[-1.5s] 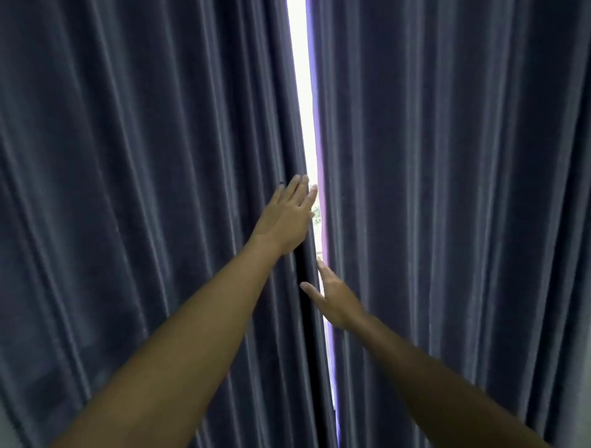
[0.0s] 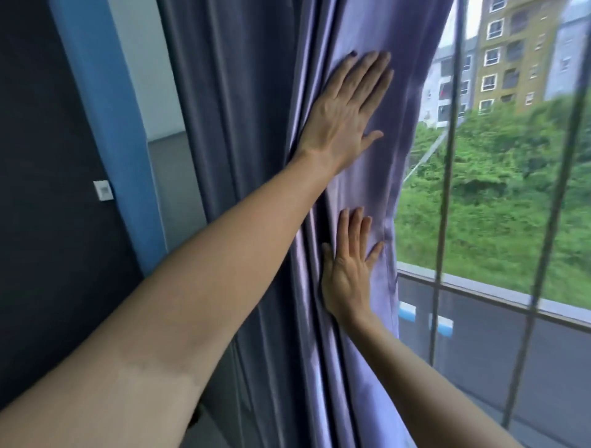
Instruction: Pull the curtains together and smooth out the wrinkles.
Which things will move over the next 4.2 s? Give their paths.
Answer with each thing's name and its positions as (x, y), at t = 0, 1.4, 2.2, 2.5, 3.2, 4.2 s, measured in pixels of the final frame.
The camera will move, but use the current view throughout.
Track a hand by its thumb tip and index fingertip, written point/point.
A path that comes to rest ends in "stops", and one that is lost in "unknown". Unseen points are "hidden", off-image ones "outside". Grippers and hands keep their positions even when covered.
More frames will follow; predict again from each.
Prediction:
purple satin curtain panel: (309, 203) (188, 183) (213, 186) (231, 170) hidden hidden
left hand: (387, 129)/(390, 62) (214, 157)/(207, 125) (255, 144)/(254, 140) (339, 118)/(341, 111) unknown
right hand: (330, 245)/(351, 213) (190, 220)/(204, 201) (240, 237)/(249, 214) (293, 223)/(303, 201) outside unknown

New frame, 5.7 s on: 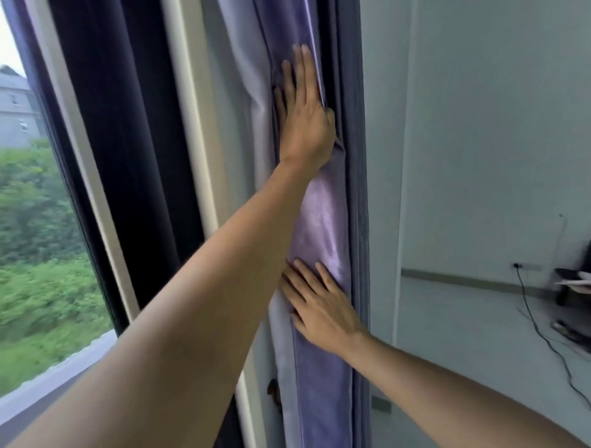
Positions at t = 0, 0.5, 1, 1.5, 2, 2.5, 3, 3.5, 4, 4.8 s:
purple satin curtain panel: (323, 217) (317, 236) (312, 250) (313, 261) (313, 269) (313, 338) outside outside (303, 361) (276, 347)
left hand: (314, 117)/(297, 51) (298, 121)/(280, 56) (279, 134)/(257, 63) (301, 150)/(273, 105) (313, 189)/(277, 142) (287, 260)/(227, 183) unknown
right hand: (294, 309)/(283, 275) (291, 322)/(279, 282) (281, 339)/(271, 295) (277, 348)/(269, 300) (272, 364)/(263, 314) outside/(229, 381) unknown

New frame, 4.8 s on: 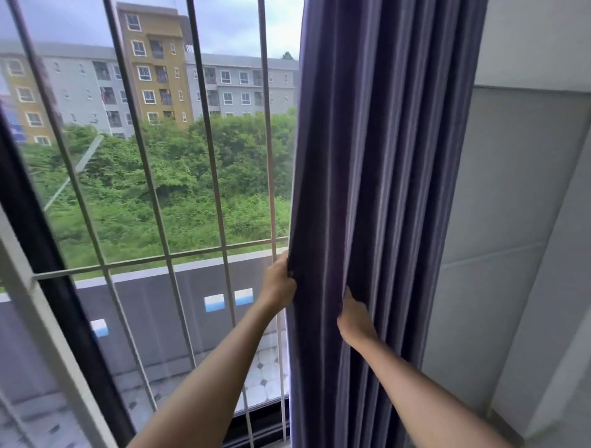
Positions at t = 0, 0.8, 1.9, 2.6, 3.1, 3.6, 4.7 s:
purple satin curtain panel: (369, 222) (373, 228) (364, 235) (366, 226) (366, 226) (364, 226) (363, 220)
left hand: (282, 279)/(300, 259) (313, 239)/(307, 257) (311, 237)/(311, 248) (300, 255)/(308, 239) (298, 259)/(308, 242) (311, 250)/(314, 236) (308, 258)/(311, 241)
right hand: (348, 311)/(344, 283) (309, 332)/(319, 288) (322, 327)/(313, 320) (342, 282)/(350, 251) (360, 264)/(364, 263) (320, 322)/(314, 318) (372, 241)/(382, 232)

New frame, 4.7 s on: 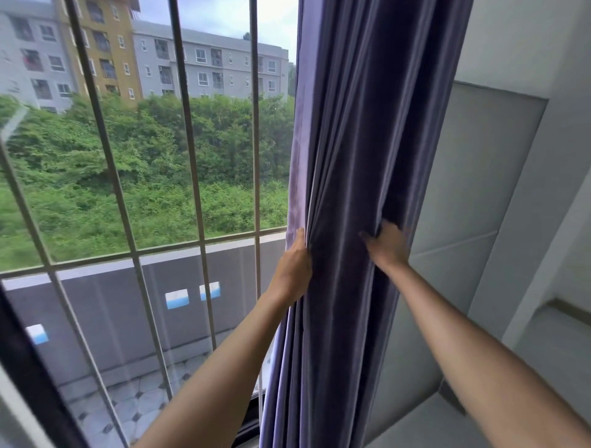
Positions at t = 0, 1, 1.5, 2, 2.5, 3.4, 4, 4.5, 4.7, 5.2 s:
purple satin curtain panel: (356, 212) (355, 220) (353, 220) (348, 221) (328, 216) (326, 214) (350, 221) (363, 231) (367, 236) (362, 233)
left hand: (297, 252)/(299, 233) (337, 258)/(318, 235) (298, 277)/(302, 237) (304, 276)/(311, 235) (308, 271)/(310, 237) (310, 276)/(316, 242) (331, 294)/(329, 276) (361, 298)/(332, 271) (367, 294)/(348, 268) (372, 306)/(362, 295)
right hand: (363, 233)/(371, 224) (313, 322)/(306, 308) (348, 296)/(360, 266) (368, 270)/(369, 263) (331, 328)/(324, 304) (311, 319)/(310, 323) (338, 336)/(337, 330) (356, 336)/(354, 342) (362, 332)/(360, 337) (362, 328)/(361, 330)

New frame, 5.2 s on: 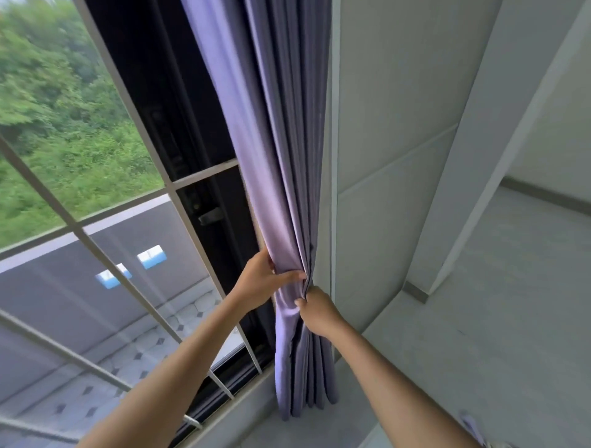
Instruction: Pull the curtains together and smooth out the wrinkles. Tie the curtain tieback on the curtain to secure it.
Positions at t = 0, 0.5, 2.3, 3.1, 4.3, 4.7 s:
purple satin curtain panel: (282, 171) (282, 170) (262, 172) (258, 173) (275, 180) (269, 175)
purple fabric tieback: (306, 278) (306, 278) (306, 278) (304, 271) (307, 340) (286, 312)
left hand: (306, 276)/(293, 260) (305, 258)/(297, 244) (291, 270)/(278, 262) (285, 257)/(280, 260) (289, 259)/(282, 271) (287, 261)/(279, 273)
right hand: (301, 298)/(303, 297) (315, 289)/(335, 267) (284, 281)/(289, 274) (293, 270)/(309, 262) (299, 323)/(304, 322) (289, 301)/(281, 289)

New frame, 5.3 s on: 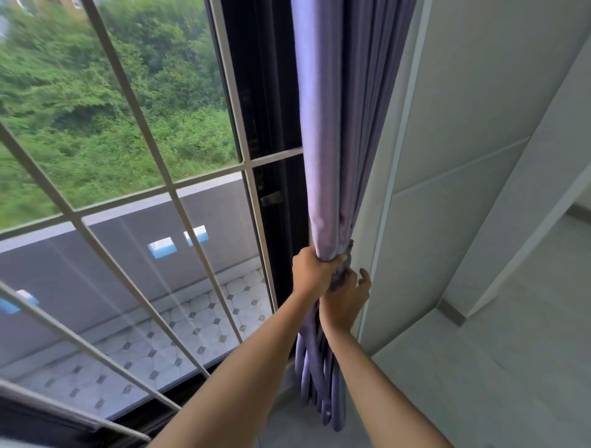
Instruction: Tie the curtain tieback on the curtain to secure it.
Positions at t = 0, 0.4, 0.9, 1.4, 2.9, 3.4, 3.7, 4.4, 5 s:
purple fabric tieback: (314, 323) (307, 325) (312, 306) (322, 282) (346, 290) (353, 269) (369, 261) (387, 281) (374, 336)
left hand: (343, 256)/(330, 264) (346, 256)/(332, 259) (355, 263)/(339, 252) (329, 299)/(341, 297) (357, 277)/(353, 259) (353, 275)/(349, 262) (352, 276)/(354, 266) (357, 276)/(351, 265) (351, 290)/(335, 278)
right hand: (332, 274)/(341, 269) (331, 270)/(336, 270) (342, 274)/(345, 272) (341, 276)/(346, 273) (360, 278)/(362, 266) (362, 253)/(357, 253) (369, 254)/(361, 251) (400, 283)/(385, 279) (361, 357)/(363, 365)

